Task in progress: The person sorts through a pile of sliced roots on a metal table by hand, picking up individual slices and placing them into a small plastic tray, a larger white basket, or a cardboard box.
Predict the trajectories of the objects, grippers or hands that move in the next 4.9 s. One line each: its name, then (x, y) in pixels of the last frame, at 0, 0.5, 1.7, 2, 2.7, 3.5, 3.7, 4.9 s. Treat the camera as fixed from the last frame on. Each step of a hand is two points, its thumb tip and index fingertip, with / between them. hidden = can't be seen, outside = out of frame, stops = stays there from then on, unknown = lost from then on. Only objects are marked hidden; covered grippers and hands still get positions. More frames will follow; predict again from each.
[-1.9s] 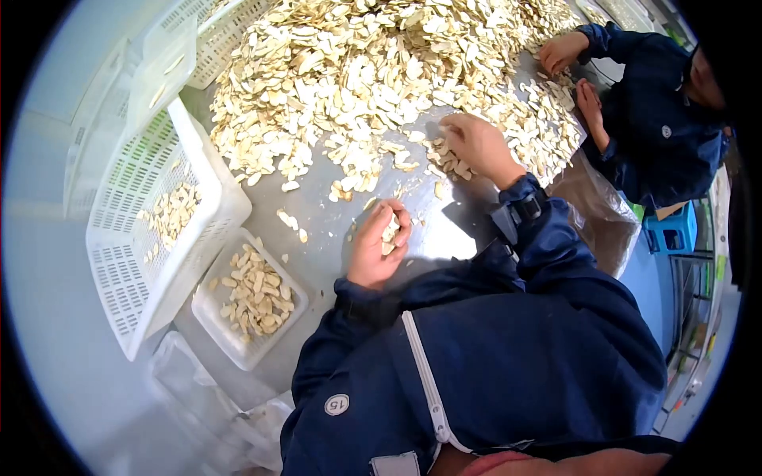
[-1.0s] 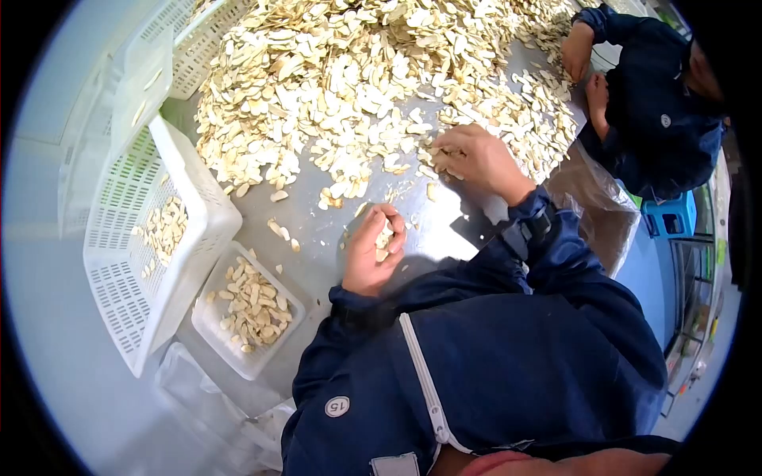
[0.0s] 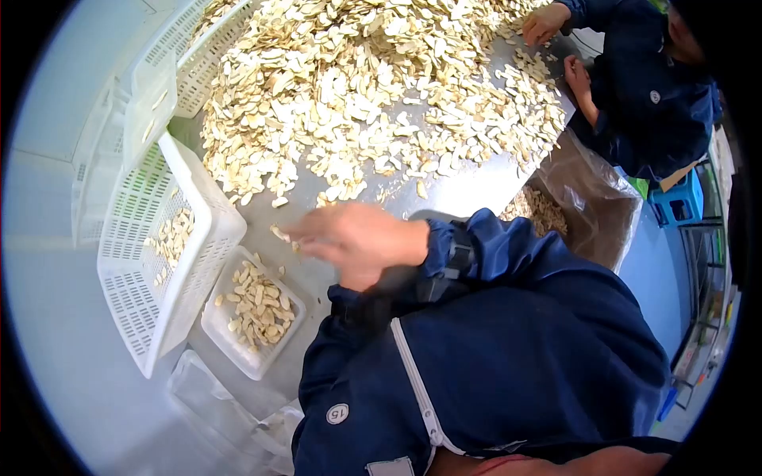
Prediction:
left hand: (377, 237)/(377, 218) (368, 211)/(381, 208) (360, 214)/(373, 211) (359, 220)/(369, 216) (359, 216)/(370, 212) stops
right hand: (310, 248)/(295, 234) (449, 165)/(437, 156) (410, 170)/(402, 156) (339, 170)/(323, 152) (365, 110)/(356, 99) (388, 136)/(389, 132) (392, 145)/(391, 145) (409, 175)/(399, 168)

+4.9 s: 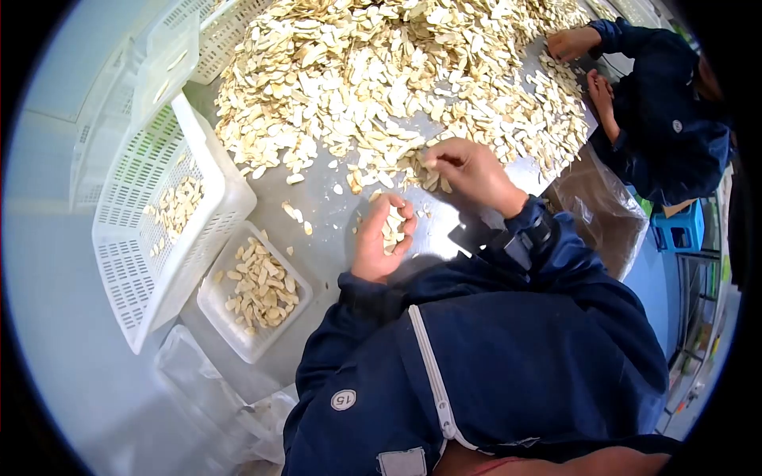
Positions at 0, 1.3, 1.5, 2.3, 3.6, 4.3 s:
handful of pale root slices: (392, 227) (377, 216) (377, 215) (378, 225) (381, 228) (377, 219)
long pale root slice: hidden (403, 196) (393, 204) (377, 209) hidden hidden
left hand: (379, 200)/(398, 203) (392, 204)/(389, 202) (387, 203)/(387, 200) (359, 200)/(379, 198) (370, 202)/(380, 193) (355, 196)/(378, 185)
right hand: (438, 166)/(428, 158) (418, 199)/(407, 190) (415, 205)/(402, 195) (416, 150)/(403, 129) (435, 143)/(431, 133) (451, 153)/(446, 143)

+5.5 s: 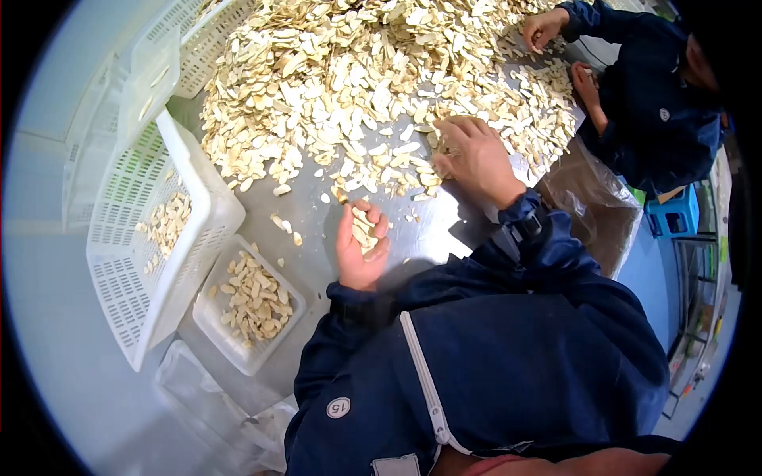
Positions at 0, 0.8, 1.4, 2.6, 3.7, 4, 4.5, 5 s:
right hand: (443, 150)/(441, 123) (436, 144)/(441, 138) (395, 154)/(393, 144) (441, 164)/(430, 147) (468, 152)/(466, 143) (487, 143)/(486, 134) (469, 150)/(468, 141) (468, 147)/(468, 143)

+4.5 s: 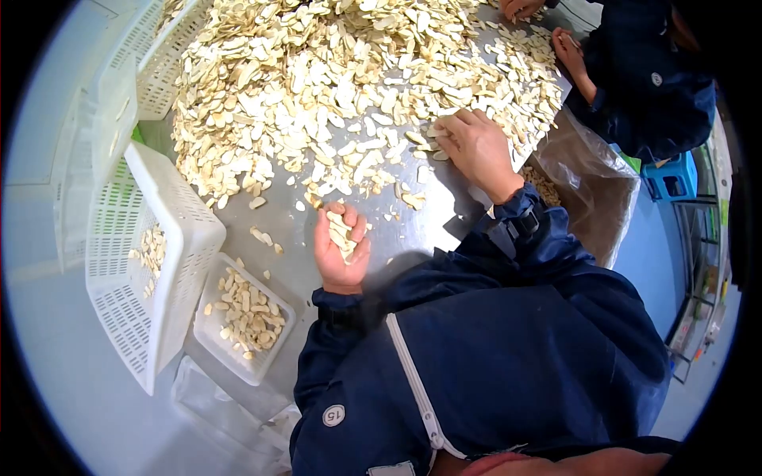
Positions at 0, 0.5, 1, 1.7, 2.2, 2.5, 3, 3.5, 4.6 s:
handful of pale root slices: (342, 234) (342, 234) (342, 236) (343, 234) (342, 239) (342, 233) (345, 230) (343, 215) (343, 230)
oblong cream root slice: hidden hidden hidden hidden (272, 271) (265, 275) (265, 275) (251, 266) hidden
right hand: (444, 138)/(442, 129) (442, 135)/(443, 130) (422, 137)/(413, 133) (408, 136)/(408, 127) (315, 204)/(299, 189) (456, 97)/(453, 89) (335, 183)/(328, 172) (265, 275)/(261, 268) (428, 138)/(426, 127)

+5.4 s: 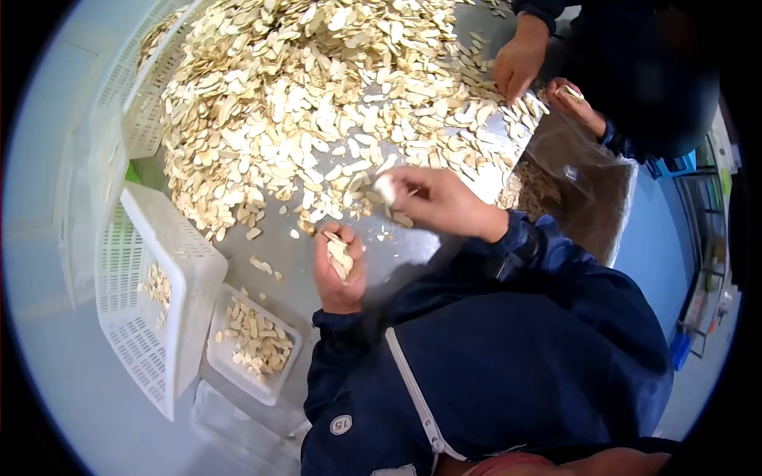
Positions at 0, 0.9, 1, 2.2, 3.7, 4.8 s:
right hand: (399, 201)/(383, 184) (443, 165)/(436, 144) (435, 171)/(427, 152) (389, 212)/(378, 195) (465, 148)/(456, 131) (428, 116)/(427, 108)

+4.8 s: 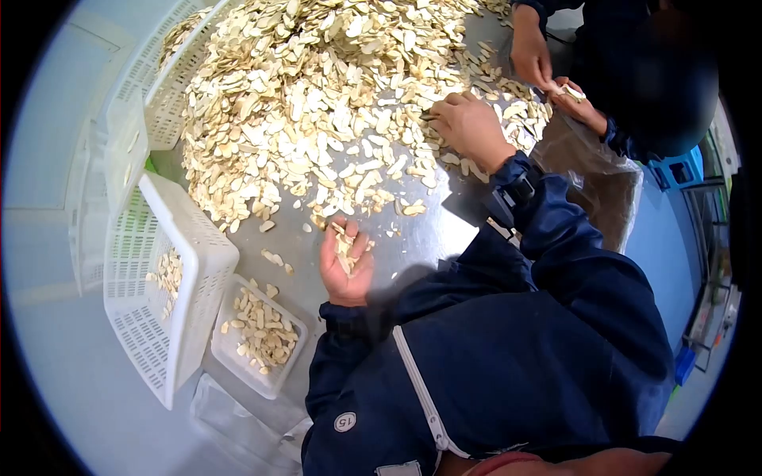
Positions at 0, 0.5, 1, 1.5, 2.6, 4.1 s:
handful of pale root slices: (345, 250) (346, 250) (346, 251) (346, 250) (349, 268) (350, 267)
left hand: (327, 230)/(339, 221) (327, 230)/(338, 221) (328, 231)/(339, 222) (327, 231)/(339, 220) (330, 252)/(345, 246) (333, 250)/(345, 244)
right hand: (437, 119)/(437, 112) (467, 114)/(467, 107) (457, 125)/(456, 118) (440, 129)/(441, 121) (324, 220)/(315, 218) (479, 169)/(475, 152)

